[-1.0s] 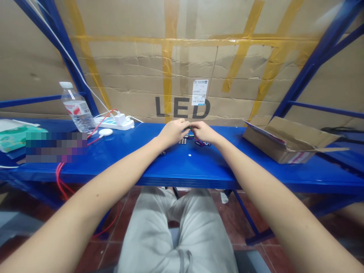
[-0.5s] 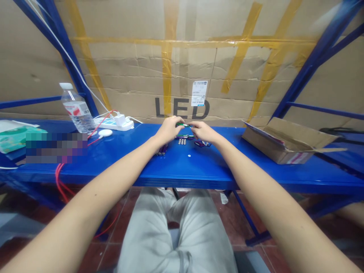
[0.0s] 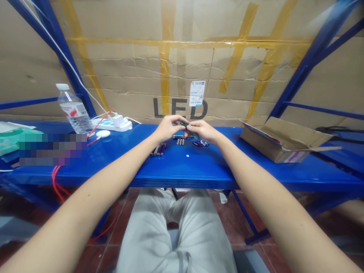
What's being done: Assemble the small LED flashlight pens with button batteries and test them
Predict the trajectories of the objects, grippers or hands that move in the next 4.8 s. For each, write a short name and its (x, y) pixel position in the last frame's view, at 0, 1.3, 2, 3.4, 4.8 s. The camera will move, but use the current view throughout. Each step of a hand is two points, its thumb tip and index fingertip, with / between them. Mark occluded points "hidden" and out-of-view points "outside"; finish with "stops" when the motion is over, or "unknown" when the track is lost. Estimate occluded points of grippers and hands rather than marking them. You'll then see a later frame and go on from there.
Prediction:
green flashlight pen: (184, 125) (180, 129) (181, 129) (184, 129) (179, 132)
left hand: (188, 128)/(189, 124) (169, 105)/(186, 113) (168, 103)/(186, 112) (165, 103)/(185, 112) (176, 130)/(178, 130)

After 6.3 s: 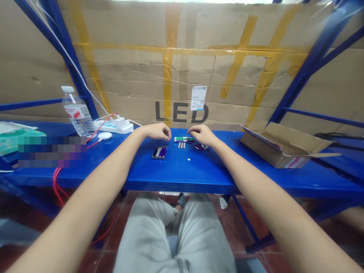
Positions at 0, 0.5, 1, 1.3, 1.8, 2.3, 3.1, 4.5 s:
purple flashlight pen: (163, 152) (164, 153) (183, 157) (192, 155) (191, 154) (198, 134) (200, 133) (193, 141)
small white disc: (189, 159) (189, 159) (189, 159) (189, 159) (189, 159) (189, 159) (211, 178) (211, 180)
left hand: (167, 140)/(170, 140) (166, 148)/(169, 146) (174, 148)/(176, 147) (178, 143)/(181, 144) (180, 145)/(185, 149) (180, 143)/(185, 146) (202, 172)/(210, 176) (192, 140)/(193, 139)
right hand: (192, 133)/(186, 135) (171, 152)/(163, 153) (182, 160)/(184, 155) (192, 156)/(192, 150) (195, 156)/(193, 155) (198, 137)/(200, 136) (200, 135)/(202, 134) (197, 146)/(195, 144)

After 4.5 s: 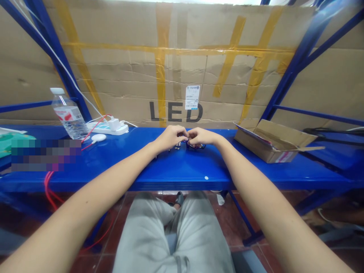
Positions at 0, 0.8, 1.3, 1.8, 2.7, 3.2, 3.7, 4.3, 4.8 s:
left hand: (186, 139)/(188, 138) (176, 145)/(181, 146) (176, 149)/(179, 149) (180, 141)/(184, 140) (182, 142)/(187, 142) (174, 147)/(177, 149) (175, 145)/(179, 145) (184, 146)/(185, 148) (182, 144)/(183, 145)

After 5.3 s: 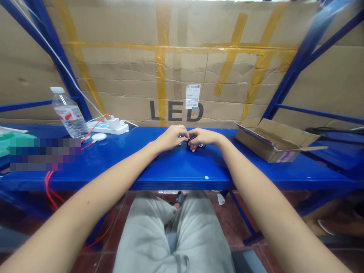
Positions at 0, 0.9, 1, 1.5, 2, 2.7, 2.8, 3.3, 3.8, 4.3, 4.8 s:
purple flashlight pen: (189, 140) (169, 123) (170, 124) (180, 127) (181, 129) (182, 131) (183, 131) (183, 132) (184, 132) (184, 132) (183, 134)
left hand: (188, 139)/(189, 140) (170, 116)/(170, 115) (171, 118)/(172, 117) (181, 130)/(182, 127) (180, 127)/(183, 131) (182, 129)/(182, 132) (183, 132)/(182, 133) (182, 132)/(182, 134) (183, 132)/(182, 132) (184, 134)/(183, 134) (184, 134)/(183, 140)
right hand: (191, 147)/(187, 142) (169, 150)/(170, 151) (170, 149)/(171, 150) (183, 126)/(185, 126) (185, 130)/(186, 134) (186, 133)/(191, 137) (185, 134)/(190, 138) (185, 135)/(191, 138) (184, 134)/(191, 138) (185, 133)/(189, 137) (185, 136)/(191, 140)

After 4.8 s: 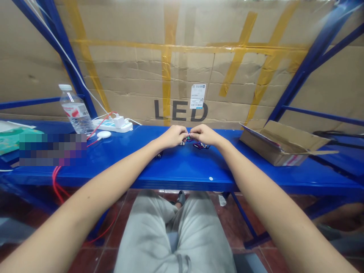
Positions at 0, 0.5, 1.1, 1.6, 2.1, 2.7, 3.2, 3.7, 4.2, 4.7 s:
purple flashlight pen: (188, 134) (188, 134) (181, 127) (183, 130) (180, 130) (184, 137) (185, 137) (186, 137) (187, 137) (183, 132)
purple end cap with keychain clip: hidden hidden (193, 141) (188, 134) (189, 135) (189, 139) (190, 139) (191, 140) (191, 139) (191, 136)
left hand: (188, 134)/(187, 140) (188, 134)/(189, 138) (181, 128)/(182, 130) (183, 130)/(184, 131) (181, 132)/(182, 131) (183, 138)/(187, 138) (185, 138)/(188, 138) (185, 139)/(189, 140) (185, 139)/(191, 142) (183, 132)/(185, 132)
right hand: (190, 136)/(195, 140) (190, 136)/(193, 140) (197, 148)/(195, 147) (188, 134)/(189, 133) (191, 137)/(188, 136) (194, 140)/(190, 142) (194, 140)/(190, 142) (194, 141)/(191, 142) (194, 141)/(191, 143) (194, 138)/(193, 138)

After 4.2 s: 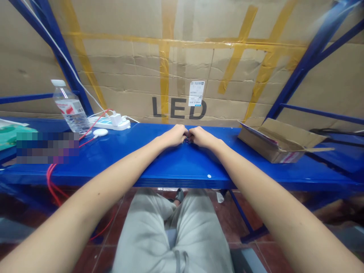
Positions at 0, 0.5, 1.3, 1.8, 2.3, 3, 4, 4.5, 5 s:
purple end cap with keychain clip: (189, 136) (189, 134) (197, 135) stops
left hand: (183, 137)/(189, 140) (181, 130)/(183, 129) (189, 129)/(190, 123) (183, 113)/(186, 112) (165, 103)/(184, 111) (166, 104)/(185, 112) stops
right hand: (192, 139)/(189, 141) (192, 135)/(191, 136) (189, 128)/(191, 130) (188, 131)/(189, 131) (188, 133)/(190, 132) (188, 132)/(189, 132) (189, 133)/(189, 133) (189, 131)/(190, 131) (188, 129)/(191, 133)

